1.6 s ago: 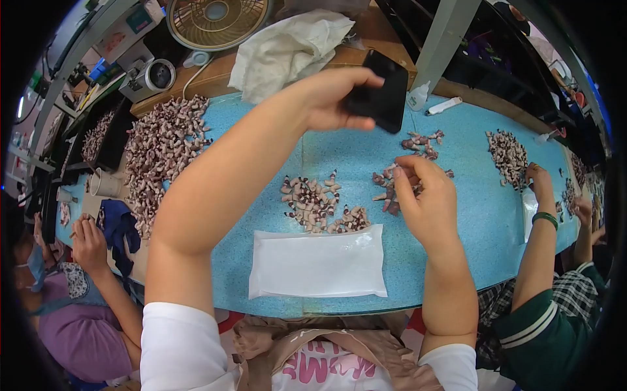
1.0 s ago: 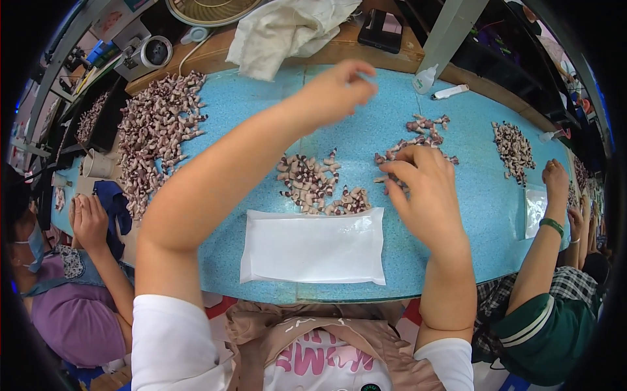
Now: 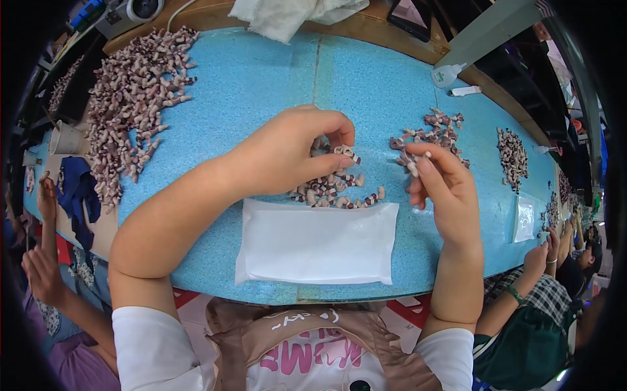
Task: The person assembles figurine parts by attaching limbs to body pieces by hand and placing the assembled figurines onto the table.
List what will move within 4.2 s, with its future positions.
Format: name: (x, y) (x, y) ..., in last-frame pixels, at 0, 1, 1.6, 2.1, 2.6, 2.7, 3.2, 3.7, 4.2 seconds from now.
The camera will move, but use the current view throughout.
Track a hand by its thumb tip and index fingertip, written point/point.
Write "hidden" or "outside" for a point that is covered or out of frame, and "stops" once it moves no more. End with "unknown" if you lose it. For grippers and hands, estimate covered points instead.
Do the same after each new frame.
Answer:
mauve figurine body: (409, 163) (424, 173) (419, 194) (381, 229) (356, 247) (369, 242) (406, 205) (384, 215) (379, 224)
striped figurine limb: (347, 154) (351, 163) (365, 164) (366, 142) (362, 129) (365, 127) (373, 181) (369, 193) (366, 214)
left hand: (345, 166)/(346, 148) (334, 163)/(353, 155) (353, 178)/(361, 161) (366, 159)/(368, 142) (363, 145)/(361, 127) (365, 151)/(365, 126) (377, 198)/(384, 192) (373, 208)/(364, 207) (364, 231)/(353, 213)
right hand: (416, 166)/(406, 151) (421, 196)/(428, 172) (409, 205)/(415, 188) (381, 242)/(381, 221) (372, 254)/(365, 240) (376, 254)/(371, 238) (423, 213)/(408, 196) (380, 232)/(381, 215) (377, 238)/(375, 224)

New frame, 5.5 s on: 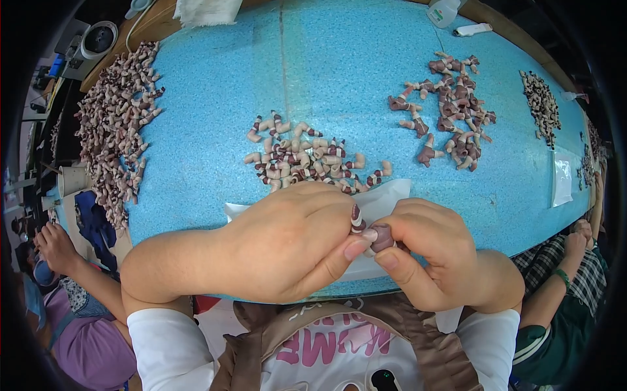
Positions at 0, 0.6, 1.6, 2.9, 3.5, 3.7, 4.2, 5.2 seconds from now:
mauve figurine body: (381, 238) (384, 234) (375, 250) (324, 51) (322, 21) stops
striped figurine limb: (359, 224) (361, 218) (352, 238) (308, 56) (324, 35) stops
small pile of figurine limbs: (304, 158) (304, 158) (304, 158) (304, 158) (304, 158) (304, 158) (331, 155) (325, 124)
left hand: (365, 249)/(337, 241) (364, 250)/(334, 242) (356, 257)/(333, 244) (292, 87)/(278, 75) (311, 189)/(327, 156) (312, 177)/(325, 143) (342, 184)/(351, 152) (321, 160)/(327, 146)
right hand: (373, 260)/(376, 239) (377, 258)/(374, 237) (371, 272)/(380, 250) (410, 175)/(413, 151) (390, 191)/(382, 167) (396, 192)/(393, 164) (390, 195)/(379, 172) (365, 199)/(343, 170)

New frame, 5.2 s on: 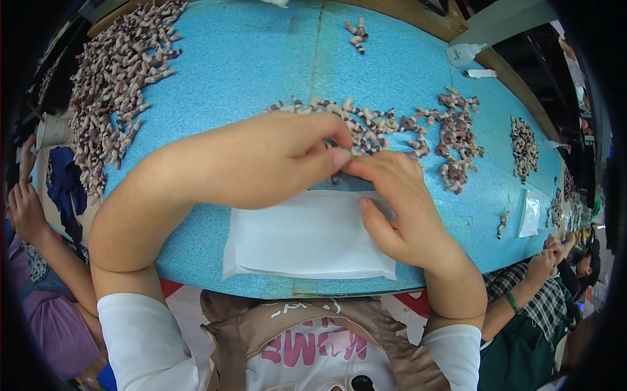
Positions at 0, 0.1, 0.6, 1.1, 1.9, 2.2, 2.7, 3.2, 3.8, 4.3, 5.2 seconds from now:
mauve figurine body: hidden hidden (415, 149) (425, 149) (357, 231) (356, 229) (388, 235) (412, 196) (403, 201) (388, 227) (396, 232)
striped figurine limb: hidden hidden hidden hidden hidden (365, 107) (378, 123) (384, 178) (395, 188) (380, 215) (386, 216)
small pile of figurine limbs: (358, 127) (362, 124) (383, 146) (326, 150) (298, 129) stops
left hand: (342, 160)/(344, 148) (337, 149)/(342, 138) (369, 155)/(402, 126) (342, 137)/(354, 115) (334, 127)/(335, 117) (364, 129)/(361, 117) (378, 145)/(380, 129) (387, 196)/(389, 184) (384, 207)/(382, 186) (373, 231)/(359, 224) (382, 236)/(364, 227)
right hand: (366, 204)/(353, 173) (372, 196)/(360, 165) (427, 154)/(428, 139) (435, 162)/(440, 149) (374, 244)/(368, 231) (371, 243)/(366, 230) (403, 241)/(387, 225) (428, 214)/(417, 189) (396, 221)/(398, 199) (381, 241)/(388, 219) (382, 252)/(391, 233)

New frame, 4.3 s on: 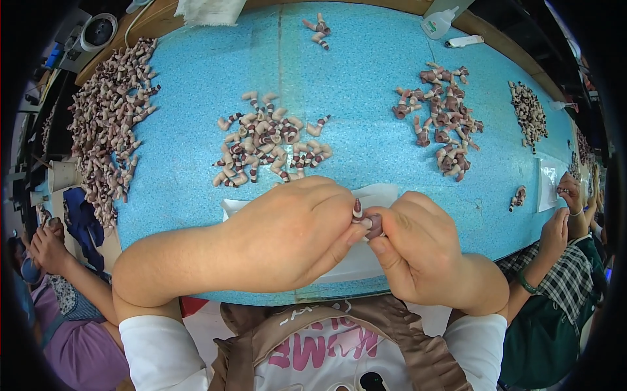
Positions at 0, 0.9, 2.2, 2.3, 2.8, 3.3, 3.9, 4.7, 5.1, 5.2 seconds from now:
mauve figurine body: (374, 226) (381, 231) (381, 242) (380, 237) (375, 235) stops
striped figurine limb: (360, 215) (363, 217) (363, 230) (361, 226) (356, 222) stops
left hand: (354, 233)/(338, 228) (360, 239)/(341, 230) (363, 256)/(342, 238) (362, 250)/(339, 234) (356, 248)/(334, 235) stops
right hand: (370, 241)/(371, 217) (367, 254)/(374, 233) (368, 264)/(378, 250) (367, 258)/(378, 245) (365, 257)/(371, 242) stops

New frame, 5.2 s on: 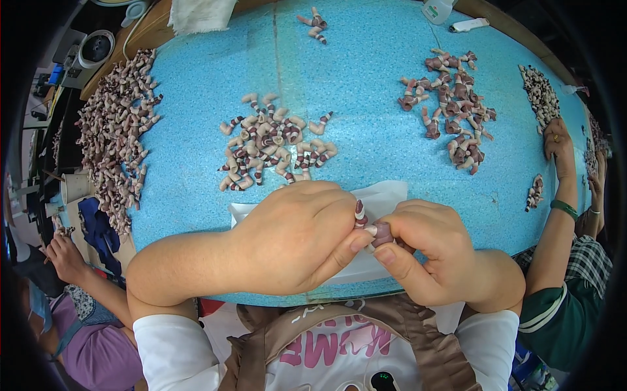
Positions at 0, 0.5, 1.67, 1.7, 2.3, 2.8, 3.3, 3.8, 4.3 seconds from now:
mauve figurine body: (382, 234) (383, 233) (389, 238) (389, 238) (384, 241) (386, 238) (319, 21) outside outside
striped figurine limb: (362, 218) (362, 217) (365, 224) (366, 226) (364, 229) (369, 220) (322, 36) outside outside
mauve figurine body: hidden hidden hidden hidden hidden hidden hidden (432, 135) (360, 235)
left hand: (367, 244)/(342, 232) (369, 242)/(341, 231) (369, 253)/(343, 239) (369, 254)/(345, 238) (353, 247)/(345, 235) (365, 247)/(353, 232) (301, 89)/(302, 70) (320, 135)/(319, 121) (331, 141)/(320, 133)
right hand: (374, 254)/(382, 243) (375, 253)/(383, 241) (380, 261)/(380, 241) (379, 260)/(380, 239) (375, 260)/(379, 239) (375, 258)/(382, 241) (443, 137)/(437, 117) (426, 152)/(427, 125) (370, 244)/(364, 230)

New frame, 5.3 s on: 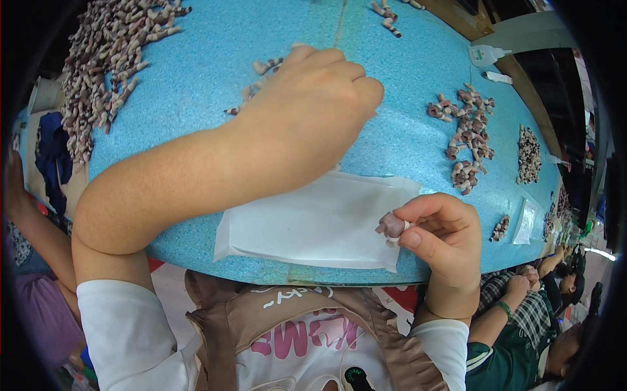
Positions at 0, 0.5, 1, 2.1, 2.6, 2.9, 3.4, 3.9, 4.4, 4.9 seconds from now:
mauve figurine body: (392, 225) (438, 193) (412, 191) (403, 206) (394, 204) (395, 116) hidden hidden hidden hidden
striped figurine limb: hidden (411, 171) (397, 168) (390, 192) (385, 191) (387, 89) hidden hidden hidden hidden
mauve figurine body: hidden hidden hidden hidden hidden hidden (446, 131) (358, 215) (379, 219) (393, 211)
left hand: (347, 115)/(357, 99) (402, 185)/(416, 159) (384, 185)/(400, 154) (378, 207)/(372, 197) (375, 204)/(367, 193) (387, 125)/(359, 119) (339, 135)/(353, 120) (324, 128)/(319, 120) (322, 156)/(330, 143) (337, 150)/(347, 140)
right hand: (399, 238)/(396, 215) (450, 215)/(445, 184) (406, 208)/(425, 193) (395, 220)/(401, 200) (388, 219)/(395, 201) (430, 170)/(434, 144) (438, 152)/(442, 136) (367, 232)/(369, 216) (383, 238)/(383, 215) (398, 229)/(394, 209)

